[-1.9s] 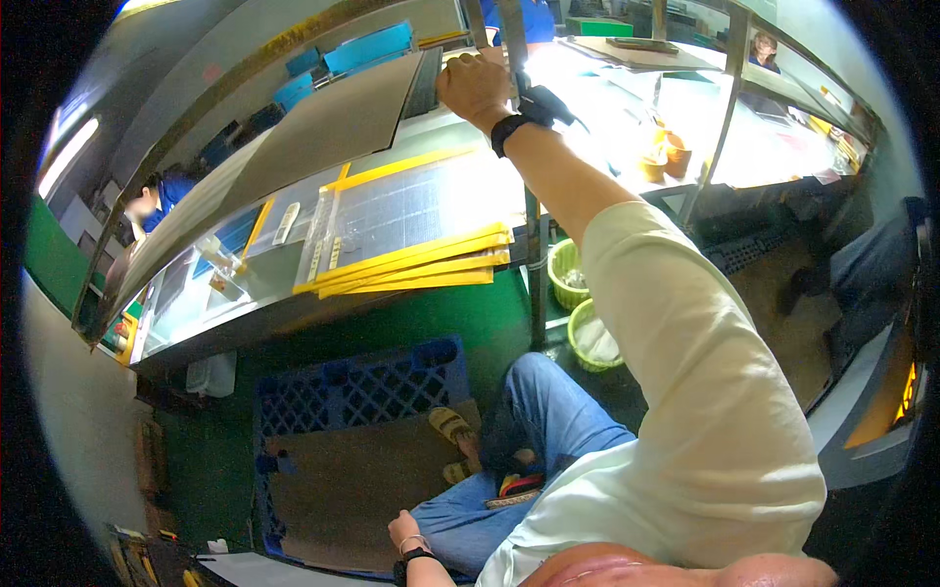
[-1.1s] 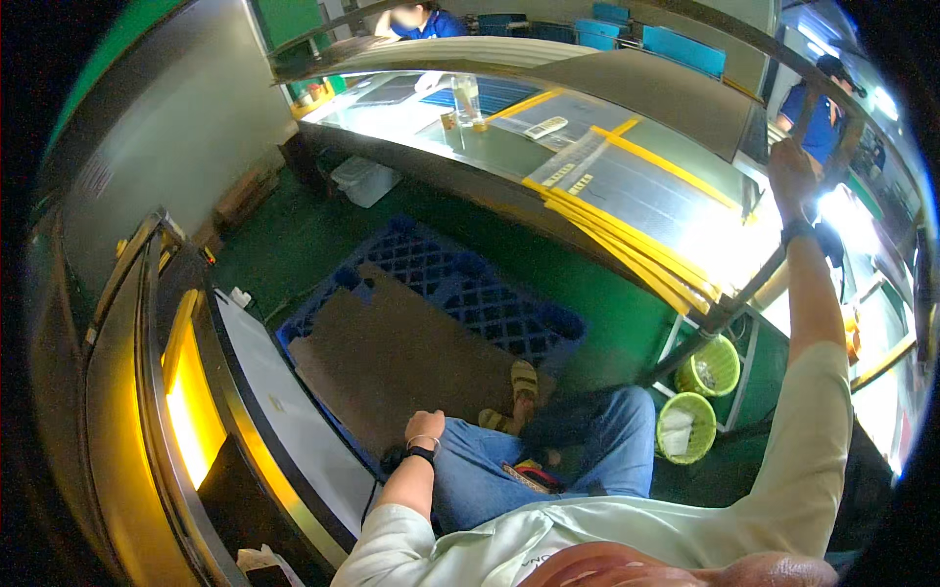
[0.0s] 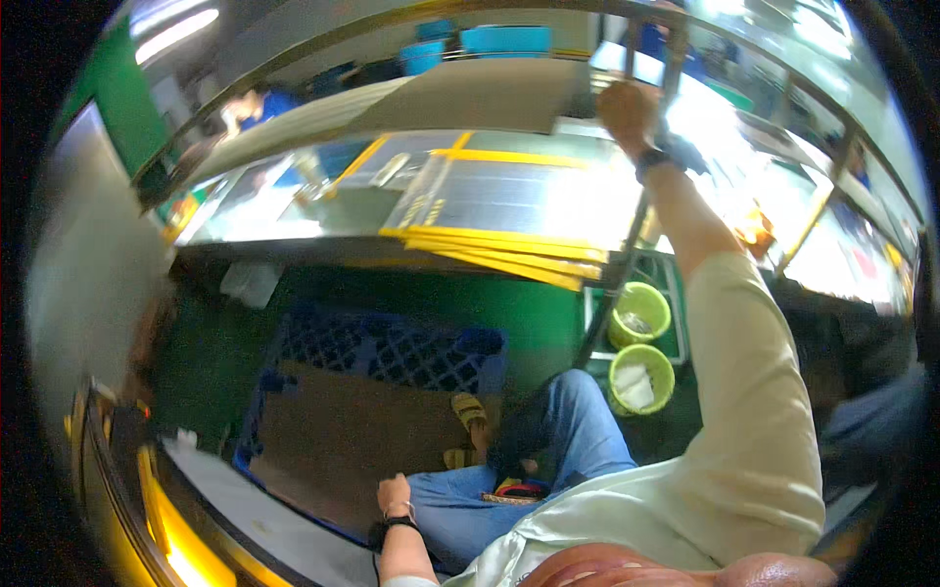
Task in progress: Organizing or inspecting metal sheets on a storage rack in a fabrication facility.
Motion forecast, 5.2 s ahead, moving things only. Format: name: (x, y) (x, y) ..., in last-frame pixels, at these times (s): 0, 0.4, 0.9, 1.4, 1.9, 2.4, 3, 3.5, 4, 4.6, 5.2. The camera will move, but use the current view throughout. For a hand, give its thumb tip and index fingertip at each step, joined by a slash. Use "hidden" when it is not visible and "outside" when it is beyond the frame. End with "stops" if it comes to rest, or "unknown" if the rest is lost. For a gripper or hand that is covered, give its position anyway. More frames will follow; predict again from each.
left hand: (403, 471)/(399, 482) (405, 466)/(399, 476) (444, 483)/(430, 469) (445, 484)/(440, 470) (460, 486)/(459, 473) (450, 485)/(444, 467) (358, 397)/(336, 369) (274, 430)/(261, 389) (117, 429)/(95, 423) (167, 535)/(145, 541) (169, 516)/(158, 517)
right hand: (617, 98)/(627, 101) (628, 92)/(633, 98) (626, 98)/(631, 106) (635, 103)/(636, 105) (657, 103)/(653, 98) (639, 104)/(641, 102) (628, 98)/(633, 98) (635, 84)/(636, 78) (575, 360)/(573, 343) unknown

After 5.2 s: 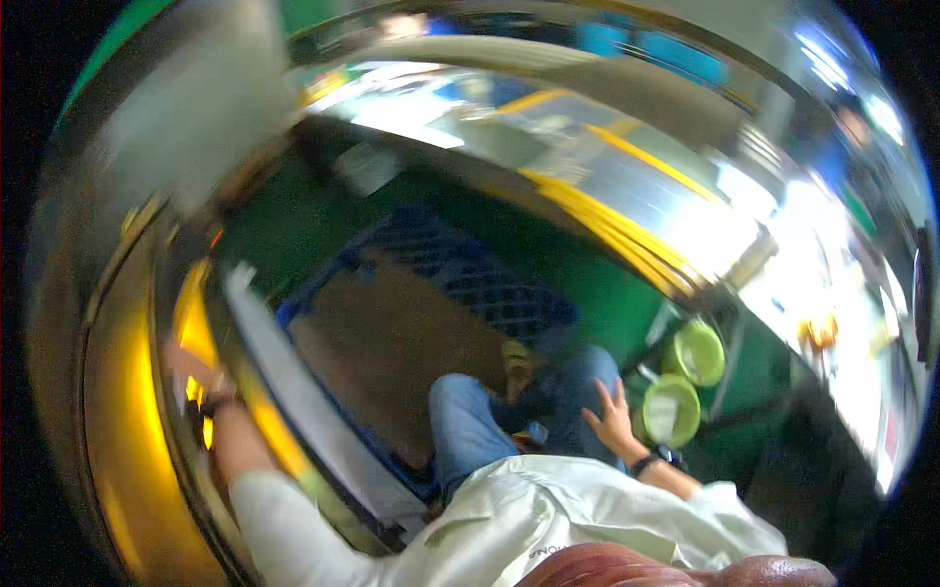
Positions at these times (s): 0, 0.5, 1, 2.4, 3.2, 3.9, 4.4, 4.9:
left hand: (184, 350)/(171, 348) (407, 363)/(389, 359) (455, 396)/(449, 381) (440, 390)/(441, 387) stops
right hand: (584, 415)/(598, 381) (565, 418)/(576, 385) (564, 436)/(564, 425) (575, 431)/(577, 430) stops

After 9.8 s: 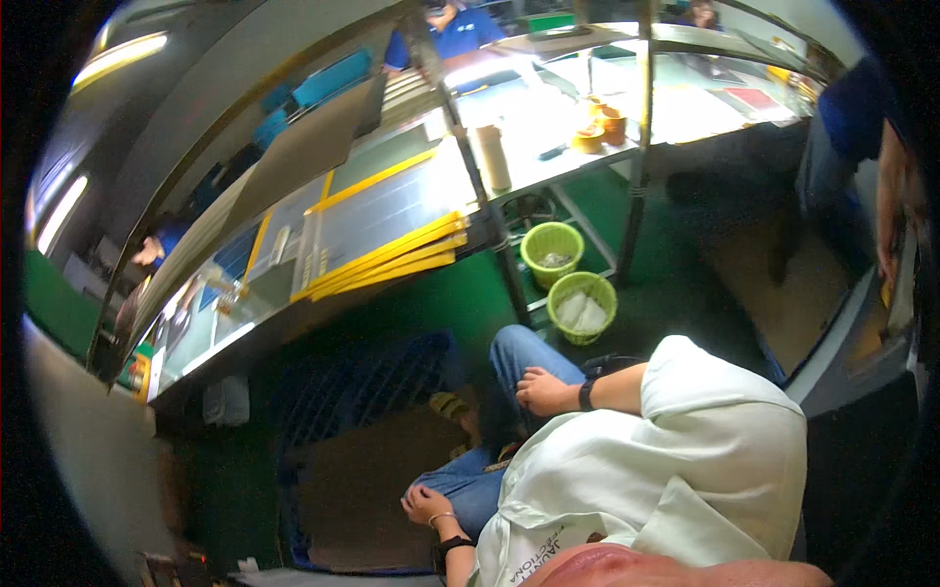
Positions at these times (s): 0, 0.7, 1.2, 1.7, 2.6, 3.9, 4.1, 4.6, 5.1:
left hand: (423, 490)/(422, 487) (423, 489)/(421, 487) (424, 489)/(421, 486) (425, 490)/(422, 486) (426, 489)/(423, 487) (428, 496)/(426, 493) (429, 499)/(421, 497) (412, 495)/(411, 507) (410, 492)/(409, 506)
right hand: (526, 406)/(527, 405) (523, 405)/(526, 404) (528, 403)/(528, 405) (529, 404)/(529, 405) (528, 408)/(527, 407) (407, 102)/(397, 90) (389, 102)/(386, 95) (374, 104)/(381, 90) (382, 108)/(382, 107)

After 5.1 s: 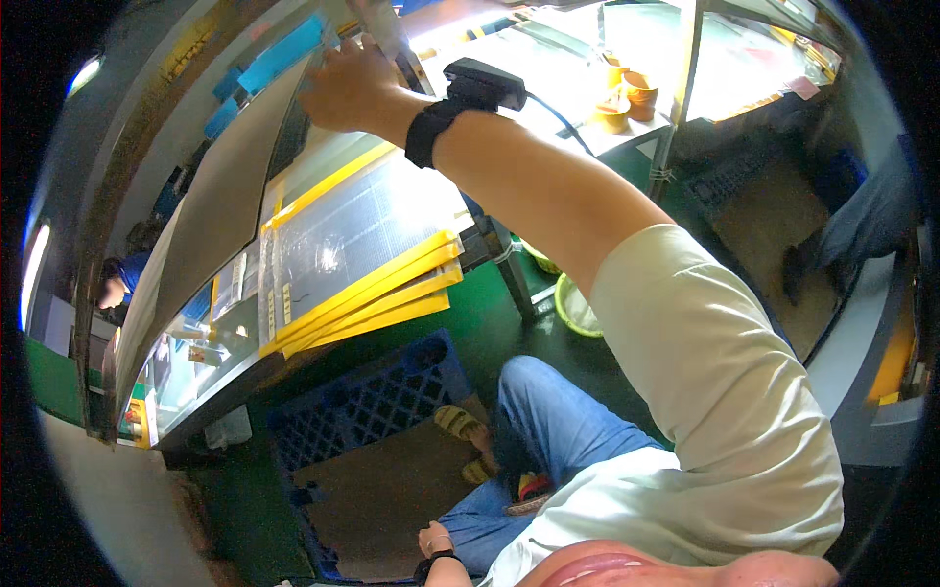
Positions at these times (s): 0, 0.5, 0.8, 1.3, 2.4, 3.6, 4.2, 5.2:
right hand: (319, 102)/(320, 98) (321, 95)/(334, 83) (316, 96)/(336, 89) (325, 98)/(338, 93) (333, 95)/(344, 97) stops

